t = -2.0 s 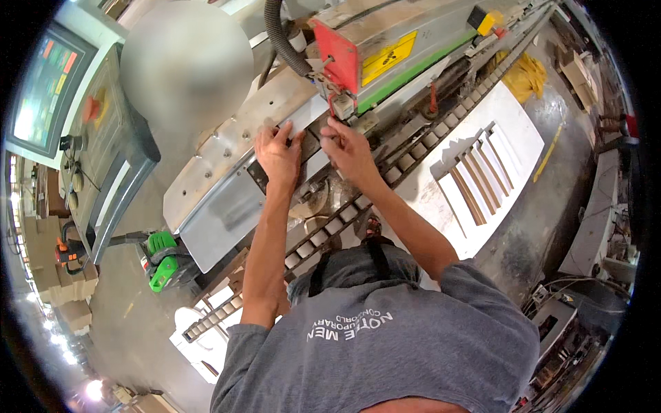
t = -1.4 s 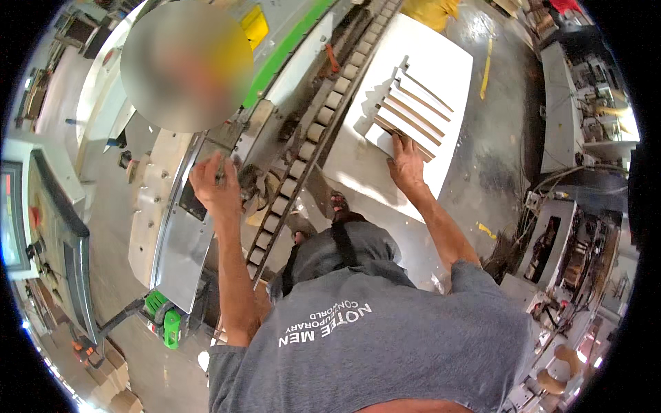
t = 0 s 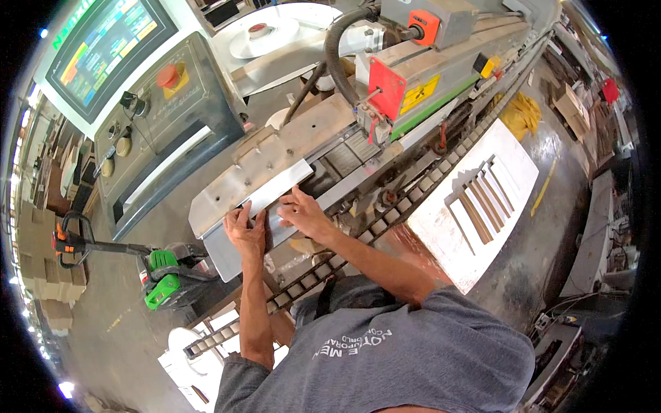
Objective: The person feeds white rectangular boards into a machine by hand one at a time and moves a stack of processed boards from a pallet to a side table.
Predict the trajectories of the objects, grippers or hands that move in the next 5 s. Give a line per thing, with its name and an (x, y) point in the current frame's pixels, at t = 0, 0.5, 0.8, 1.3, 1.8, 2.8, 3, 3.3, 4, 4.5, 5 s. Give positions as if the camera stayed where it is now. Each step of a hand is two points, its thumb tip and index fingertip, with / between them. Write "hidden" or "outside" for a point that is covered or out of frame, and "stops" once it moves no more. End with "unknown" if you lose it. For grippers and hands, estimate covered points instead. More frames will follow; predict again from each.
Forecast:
white rectangular board: (276, 188) (276, 187) (285, 180) (335, 145) hidden hidden hidden hidden hidden hidden hidden
white rectangular board: (467, 224) (467, 224) (467, 224) (467, 224) (467, 224) (314, 186) (291, 185) (282, 182) (283, 182) (305, 166) (341, 142)
left hand: (261, 214)/(249, 203) (260, 215)/(249, 204) (268, 208)/(258, 198) (317, 172)/(306, 162) (345, 144)/(337, 134) (304, 220)/(297, 200) (281, 210)/(275, 196) (267, 212)/(257, 198) (265, 212)/(257, 198) (283, 196)/(275, 184) (331, 160)/(323, 149)
right hand: (279, 207)/(289, 191) (278, 208)/(289, 193) (285, 200)/(293, 192) (333, 161)/(340, 156) (435, 213)/(446, 192) (329, 203)/(321, 192) (294, 209)/(297, 192) (282, 204)/(289, 191) (282, 205)/(295, 187) (301, 186)/(309, 188) (358, 162)/(358, 150)

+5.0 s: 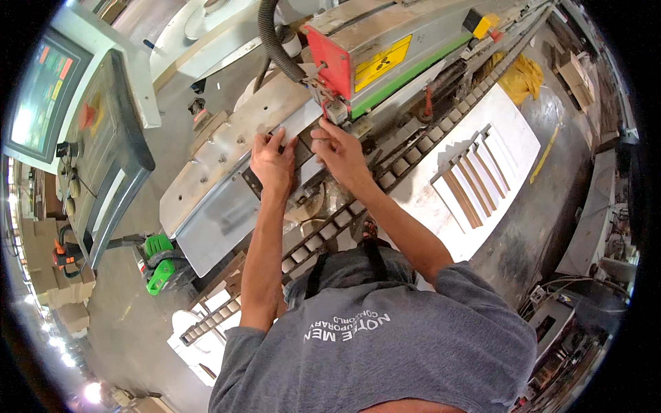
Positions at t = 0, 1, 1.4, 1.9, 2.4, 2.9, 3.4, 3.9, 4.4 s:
white rectangular board: (453, 204) (442, 203) (421, 218) (252, 196) (230, 184) (235, 179) (283, 135) hidden hidden
left hand: (292, 141)/(281, 130) (296, 183)/(293, 173) (312, 201)/(304, 184) (250, 219)/(236, 195) (223, 210)/(211, 199) (225, 203)/(216, 194) (265, 164)/(257, 155) (304, 125)/(297, 115) (303, 170)/(298, 158)
right hand: (319, 144)/(320, 128) (429, 215)/(437, 198) (417, 218)/(428, 195) (278, 201)/(276, 184) (239, 199)/(247, 186) (242, 195)/(249, 187) (287, 148)/(293, 149) (381, 189)/(384, 170) (449, 202)/(462, 184)

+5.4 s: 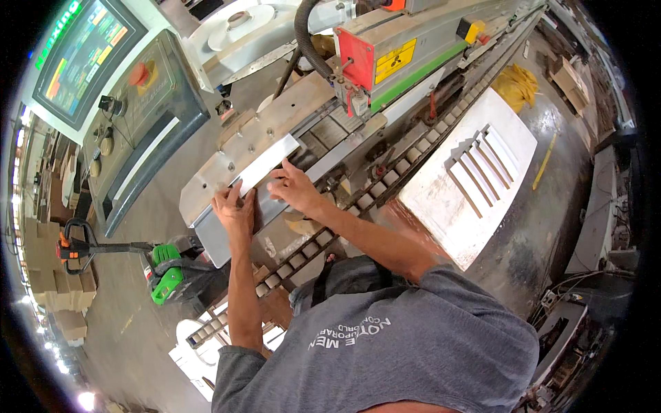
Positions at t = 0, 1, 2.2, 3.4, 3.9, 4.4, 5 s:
white rectangular board: (471, 188) (471, 188) (466, 179) (387, 184) (261, 169) (257, 167) (288, 140)
left hand: (252, 193)/(242, 182) (252, 192)/(243, 180) (323, 136)/(318, 126) (353, 213)/(342, 185) (256, 199)/(248, 183) (245, 201)/(236, 189) (270, 175)/(263, 165)
right hand: (269, 184)/(284, 158) (271, 184)/(279, 169) (455, 195)/(466, 177) (405, 184)/(402, 180) (273, 190)/(273, 183) (262, 187)/(270, 188) (288, 162)/(295, 165)

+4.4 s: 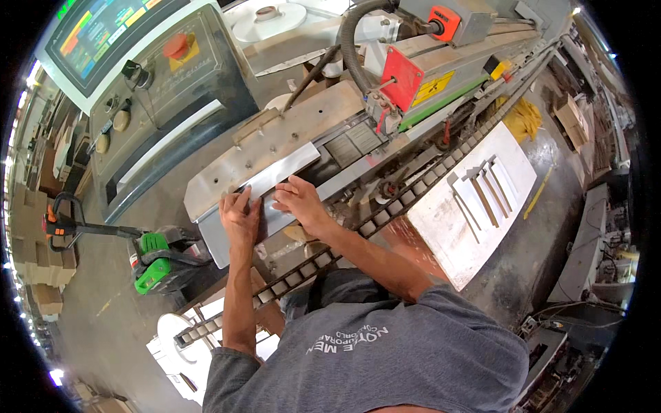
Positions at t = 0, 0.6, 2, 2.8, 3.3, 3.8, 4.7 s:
white rectangular board: (281, 170) (318, 147) hidden hidden hidden hidden hidden
white rectangular board: (471, 204) (471, 204) (446, 207) (277, 174) (277, 172) (281, 169) (356, 124)
left hand: (256, 202)/(249, 189) (287, 179)/(281, 168) (376, 217)/(369, 190) (255, 206)/(246, 191) (255, 203)/(247, 190) (257, 200)/(251, 187) (349, 137)/(342, 128)
right hand: (278, 191)/(285, 193) (308, 168)/(314, 172) (451, 200)/(451, 189) (277, 194)/(285, 194) (277, 193)/(284, 193) (280, 188)/(286, 190) (385, 180)/(385, 165)

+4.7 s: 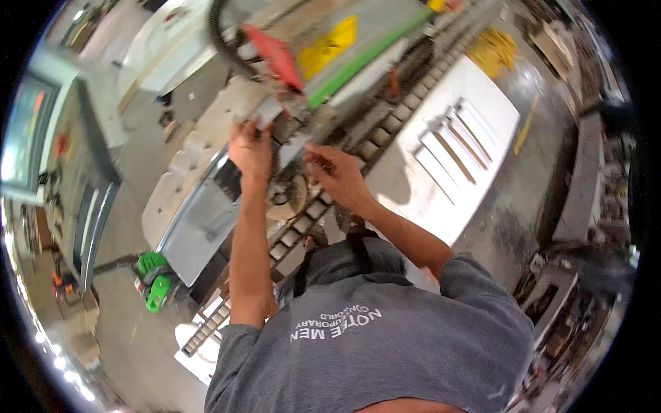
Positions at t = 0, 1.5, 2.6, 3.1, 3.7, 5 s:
white rectangular board: (439, 173) (212, 197) (201, 194) (218, 168) (259, 119) hidden
white rectangular board: hidden (442, 157) (442, 157) (442, 157) (442, 157) (324, 180)
left hand: (268, 126)/(258, 119) (217, 222)/(199, 203) (200, 220)/(187, 210) (212, 200)/(201, 190) (258, 137)/(250, 129) (317, 230)/(302, 192)
right hand: (310, 167)/(309, 149) (235, 205)/(234, 189) (209, 210)/(219, 207) (226, 187)/(236, 185) (298, 171)/(291, 152) (360, 164)/(353, 133)

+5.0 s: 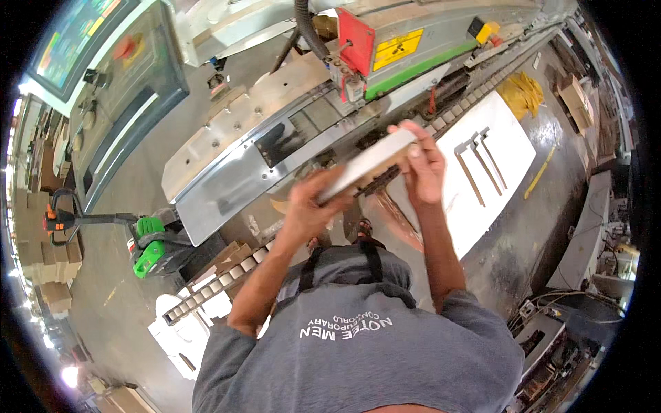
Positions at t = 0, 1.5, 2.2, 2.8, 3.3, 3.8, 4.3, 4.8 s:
white rectangular board: (368, 163) (239, 150) (305, 103) hidden hidden hidden hidden hidden
white rectangular board: (477, 173) (477, 173) (477, 173) (477, 178) (442, 170) (259, 158) (243, 150) (242, 149)
left hand: (352, 207)/(346, 168) (224, 183)/(216, 172) (286, 132)/(280, 123) (321, 117)/(318, 106) (359, 193)/(353, 164) (245, 188)/(237, 170) (228, 177)/(218, 166) (229, 177)/(218, 166)
right hand: (408, 151)/(406, 124) (246, 167)/(256, 165) (316, 115)/(317, 117) (463, 172)/(479, 157) (439, 170)/(436, 163) (273, 175)/(277, 157) (251, 164)/(259, 165) (249, 166)/(260, 166)

